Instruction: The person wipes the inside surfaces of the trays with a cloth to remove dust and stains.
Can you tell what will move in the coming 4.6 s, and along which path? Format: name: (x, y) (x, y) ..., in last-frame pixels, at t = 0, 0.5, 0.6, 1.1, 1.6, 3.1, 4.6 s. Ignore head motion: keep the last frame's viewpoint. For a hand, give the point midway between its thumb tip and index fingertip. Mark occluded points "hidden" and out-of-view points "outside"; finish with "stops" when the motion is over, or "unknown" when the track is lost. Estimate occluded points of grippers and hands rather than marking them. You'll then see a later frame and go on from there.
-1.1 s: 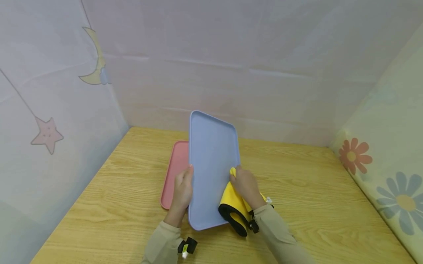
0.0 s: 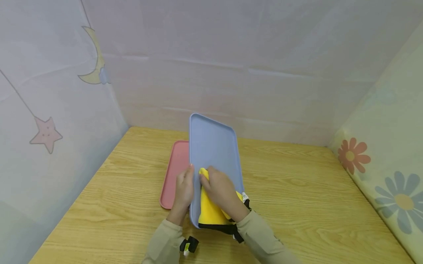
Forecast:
blue plastic tray: (216, 171) (217, 172) (216, 172) (216, 171) (211, 169) (207, 165) (208, 164)
yellow and black cloth: (215, 205) (213, 210) (213, 210) (222, 207) (237, 205) (231, 210) (218, 227)
left hand: (200, 170) (197, 173) (197, 172) (197, 167) (193, 166) (190, 165) (188, 157)
right hand: (208, 178) (200, 186) (200, 187) (204, 185) (222, 182) (225, 185) (199, 210)

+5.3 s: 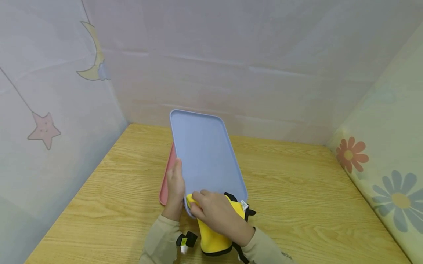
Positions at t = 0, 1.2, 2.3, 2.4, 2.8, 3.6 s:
blue plastic tray: (208, 162) (208, 164) (204, 165) (203, 165) (203, 165) (208, 172)
yellow and black cloth: (217, 225) (225, 224) (239, 218) (242, 216) (247, 215) (249, 213)
left hand: (186, 154) (186, 155) (184, 157) (184, 157) (184, 156) (190, 164)
right hand: (201, 208) (210, 201) (228, 196) (232, 195) (239, 193) (250, 187)

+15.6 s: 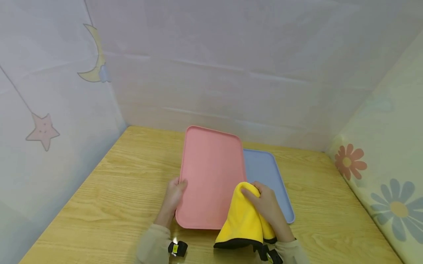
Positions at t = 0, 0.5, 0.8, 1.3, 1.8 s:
pink plastic tray: (211, 177) (224, 183) (231, 187) (235, 191) (240, 195)
yellow and black cloth: (245, 219) (239, 197) (232, 182) (229, 174) (231, 170)
left hand: (192, 182) (203, 186) (208, 189) (214, 190) (220, 195)
right hand: (250, 193) (245, 168) (238, 155) (232, 145) (234, 140)

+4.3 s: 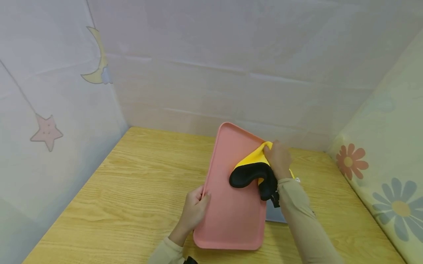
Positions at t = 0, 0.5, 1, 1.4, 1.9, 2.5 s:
yellow and black cloth: (254, 169) (250, 169) (240, 171) (233, 173) stops
right hand: (275, 150) (269, 144) (251, 140) (232, 141) (224, 146) (232, 145)

